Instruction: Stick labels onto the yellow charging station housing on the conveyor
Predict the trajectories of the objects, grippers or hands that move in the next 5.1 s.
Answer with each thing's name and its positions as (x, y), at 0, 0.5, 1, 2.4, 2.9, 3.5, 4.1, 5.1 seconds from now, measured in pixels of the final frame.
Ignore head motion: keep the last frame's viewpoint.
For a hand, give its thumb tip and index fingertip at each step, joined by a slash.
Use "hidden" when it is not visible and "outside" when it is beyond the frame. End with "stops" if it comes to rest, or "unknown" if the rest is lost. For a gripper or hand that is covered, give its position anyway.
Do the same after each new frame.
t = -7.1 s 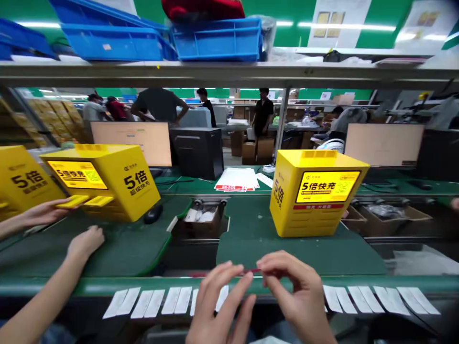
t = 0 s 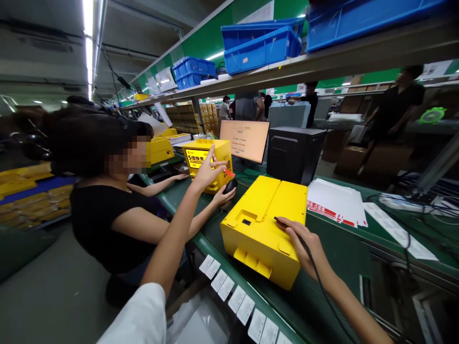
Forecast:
yellow charging station housing: (265, 227) (265, 227) (265, 227) (399, 289) (368, 262) (367, 263) (386, 270) (379, 265)
red sticker strip: (227, 172) (245, 181) (311, 194) (334, 206) hidden hidden hidden (320, 210)
black power cable: (314, 268) (356, 318) outside (367, 178) stops
left hand: (225, 165)/(214, 146) (270, 200)/(254, 172) (339, 236)/(316, 188) (351, 235)/(326, 188) (340, 231)/(309, 187) (341, 232)/(314, 188) (347, 229)/(311, 193) (344, 229)/(318, 193)
right hand: (285, 227)/(276, 222) (357, 271)/(357, 265) outside (418, 153)/(407, 170) unknown

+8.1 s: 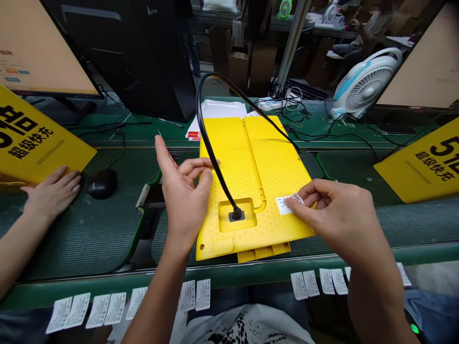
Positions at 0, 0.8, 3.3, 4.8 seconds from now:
yellow charging station housing: (251, 187) (253, 188) (265, 208) (269, 206)
red sticker strip: (171, 158) hidden hidden (258, 164)
left hand: (211, 169)/(158, 136) (210, 168)/(157, 136) (171, 164)/(162, 142) (190, 174)/(185, 169)
right hand: (288, 200)/(297, 205) (293, 202)/(306, 200) (310, 167)/(301, 168) (342, 149)/(343, 145)

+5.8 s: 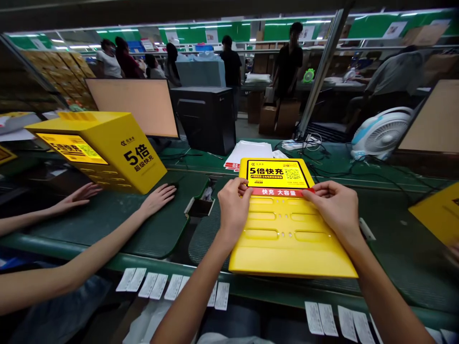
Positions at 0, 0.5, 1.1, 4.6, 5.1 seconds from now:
red sticker strip: (278, 192) (278, 193) (279, 193) (396, 244) (396, 244)
green conveyor pallet: (283, 239) (283, 239) (283, 239) (323, 247) (327, 234)
left hand: (249, 190)/(250, 185) (250, 190)/(252, 185) (250, 190)/(251, 182) (252, 232)/(237, 222) (266, 207)/(261, 206)

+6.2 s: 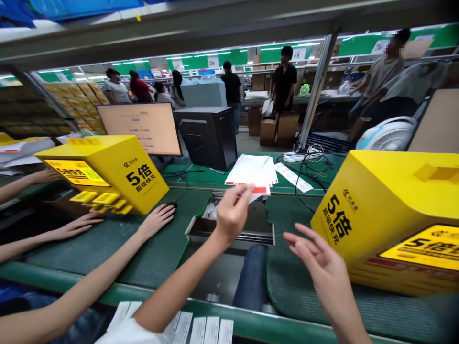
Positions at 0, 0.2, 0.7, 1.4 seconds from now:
white backing sheet with red sticker: (251, 179) (266, 227) (294, 282) (274, 315)
left hand: (245, 196)/(253, 185) (268, 245)/(279, 234) (315, 319)/(309, 276) (316, 313)/(323, 295)
right hand: (296, 242)/(295, 226) (284, 244)/(290, 223) (310, 305)/(315, 275) (327, 312)/(322, 306)

